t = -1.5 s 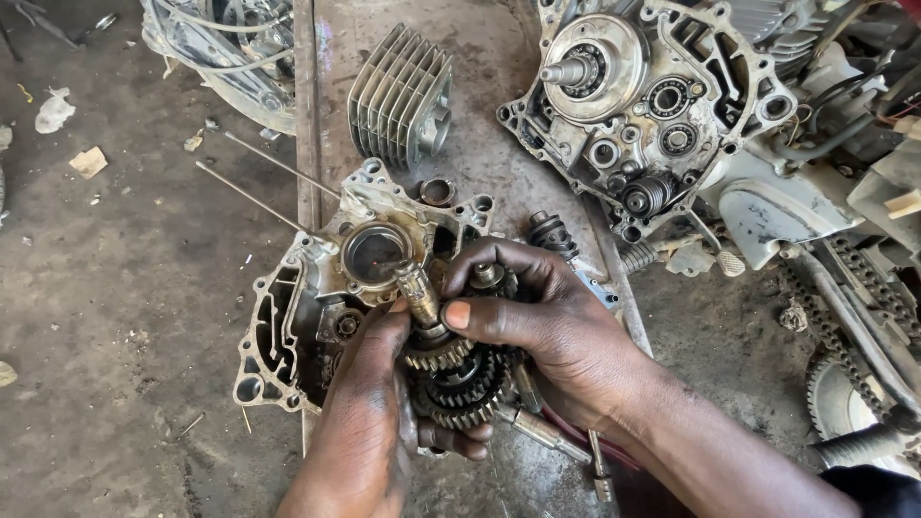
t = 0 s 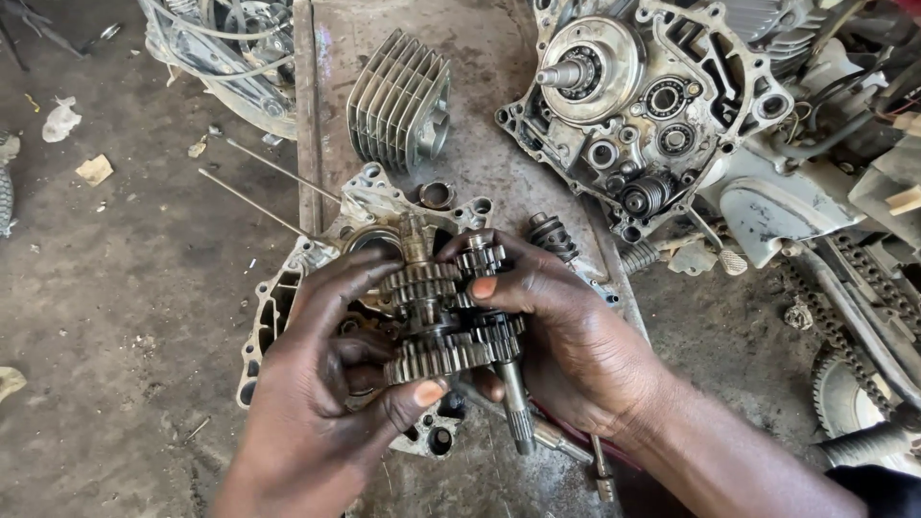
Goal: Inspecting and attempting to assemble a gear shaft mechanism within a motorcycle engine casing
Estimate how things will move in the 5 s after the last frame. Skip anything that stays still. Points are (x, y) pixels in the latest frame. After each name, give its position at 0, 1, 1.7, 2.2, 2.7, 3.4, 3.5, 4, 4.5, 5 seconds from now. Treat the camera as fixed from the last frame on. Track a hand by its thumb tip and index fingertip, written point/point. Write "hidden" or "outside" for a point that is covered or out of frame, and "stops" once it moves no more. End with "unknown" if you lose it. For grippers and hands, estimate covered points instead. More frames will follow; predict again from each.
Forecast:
gear shaft with large perforated gear: (427, 317) (367, 356) (269, 334) (284, 335) (304, 349) (326, 341) (327, 344) (322, 357) stops
long splined shaft with small gears: (498, 334) (472, 359) (483, 335) (470, 349) (451, 379) (442, 384) (442, 384) (436, 389) (430, 395) (424, 395)
left hand: (443, 380)/(406, 264) (333, 355)/(357, 302) (227, 309)/(248, 300) (227, 321)/(259, 310) (265, 326)/(317, 310) (313, 328)/(345, 354) (316, 331)/(347, 354) (313, 353)/(289, 413) (302, 367)/(313, 343) (295, 365)/(267, 351)
right hand: (475, 296)/(444, 257) (456, 326)/(405, 286) (455, 303)/(420, 269) (430, 307)/(413, 287) (387, 350)/(382, 314) (386, 347)/(371, 325) (388, 350)/(369, 322) (386, 351)/(357, 325) (381, 360)/(357, 336) (373, 318)/(353, 340)

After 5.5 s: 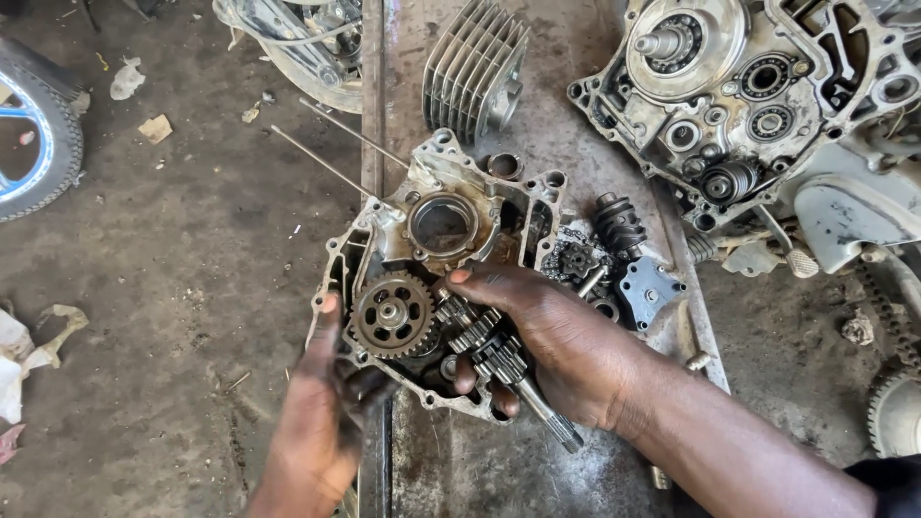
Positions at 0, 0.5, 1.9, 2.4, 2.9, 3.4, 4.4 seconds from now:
long splined shaft with small gears: (499, 360) (501, 356) (516, 322) (512, 325) (509, 324) (508, 328) (488, 316)
left hand: (323, 290)/(341, 294) (314, 301)/(392, 275) (375, 306)/(396, 285) (369, 300)/(412, 280) (371, 300)/(414, 276) (363, 287)/(413, 258) (335, 309)/(312, 268)
right hand: (444, 273)/(426, 286) (443, 278)/(417, 278) (482, 243)/(472, 249) (477, 247)/(467, 252) (479, 247)/(464, 255) (477, 254)/(459, 264) (481, 286)/(453, 241)

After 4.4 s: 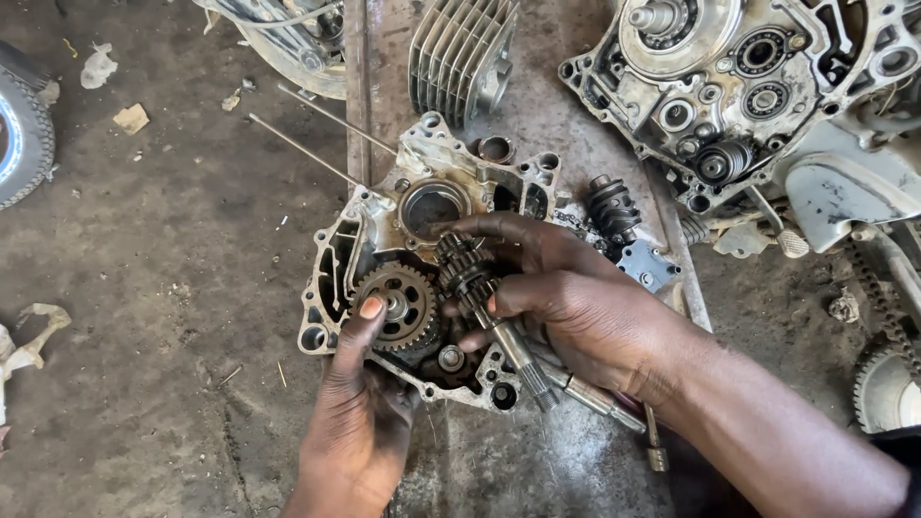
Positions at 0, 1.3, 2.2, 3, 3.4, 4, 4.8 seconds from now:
long splined shaft with small gears: (489, 309) (469, 311) (363, 299) (333, 311) (335, 313) (414, 319) (514, 250)
left hand: (332, 305)/(307, 264) (445, 305)/(408, 213) (319, 269)/(314, 230) (289, 280)/(304, 249) (291, 284)/(289, 247) (391, 317)/(334, 229) (425, 273)/(408, 211)
right hand: (481, 279)/(451, 233) (467, 276)/(432, 213) (465, 334)/(474, 324) (593, 219)/(568, 199) (587, 249)/(564, 243) (495, 372)/(462, 221) (459, 282)/(431, 205)

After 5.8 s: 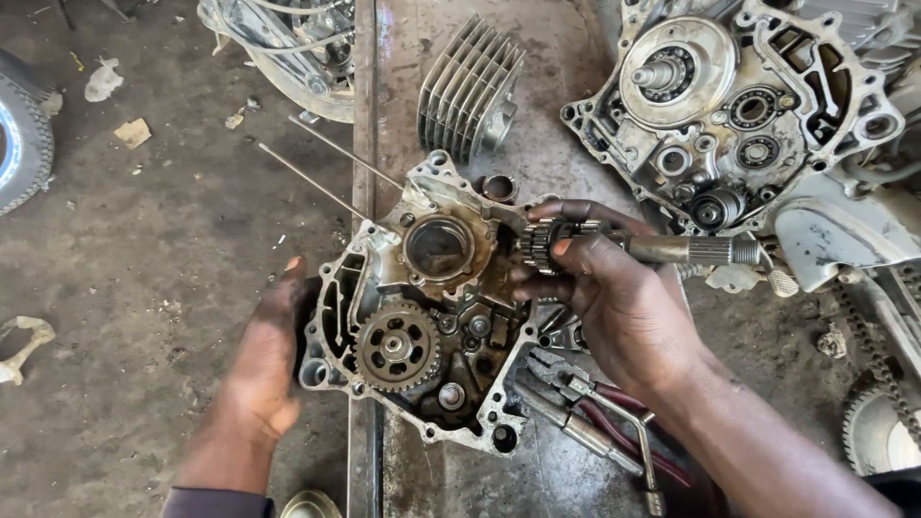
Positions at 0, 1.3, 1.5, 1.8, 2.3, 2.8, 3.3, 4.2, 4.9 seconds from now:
gear shaft with large perforated gear: (399, 347) (372, 345) (398, 341) (441, 340) (473, 348) (475, 350) (477, 347) (471, 353) (473, 353)
long splined shaft with small gears: (626, 249) (590, 260) (579, 282) (562, 270) (536, 260) (524, 277) (508, 271) (489, 276) (481, 269)
crankcase half with two long studs: (433, 302) (380, 274) (393, 270) (410, 272) (429, 270) stops
left hand: (292, 266)/(301, 266) (322, 283)/(299, 274) (332, 275)/(251, 342) (371, 268)/(305, 330) (405, 281)/(345, 326) (396, 276)/(331, 331) (392, 277)/(325, 331) (375, 280)/(329, 331) (371, 279)/(349, 317)
right hand: (564, 250)/(542, 224) (532, 266)/(520, 233) (511, 289)/(495, 251) (504, 259)/(502, 221) (492, 264)/(486, 220) (483, 264)/(469, 239) (478, 293)/(463, 246) (448, 292)/(442, 261) (433, 278)/(462, 282)

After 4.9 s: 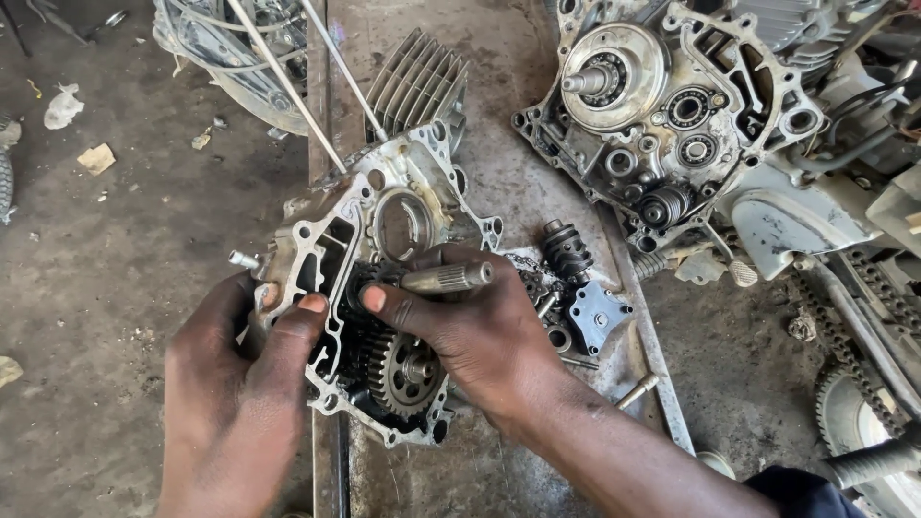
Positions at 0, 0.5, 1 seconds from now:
right hand: (364, 295)/(396, 298) (379, 269)/(419, 271) (412, 313)/(410, 307)

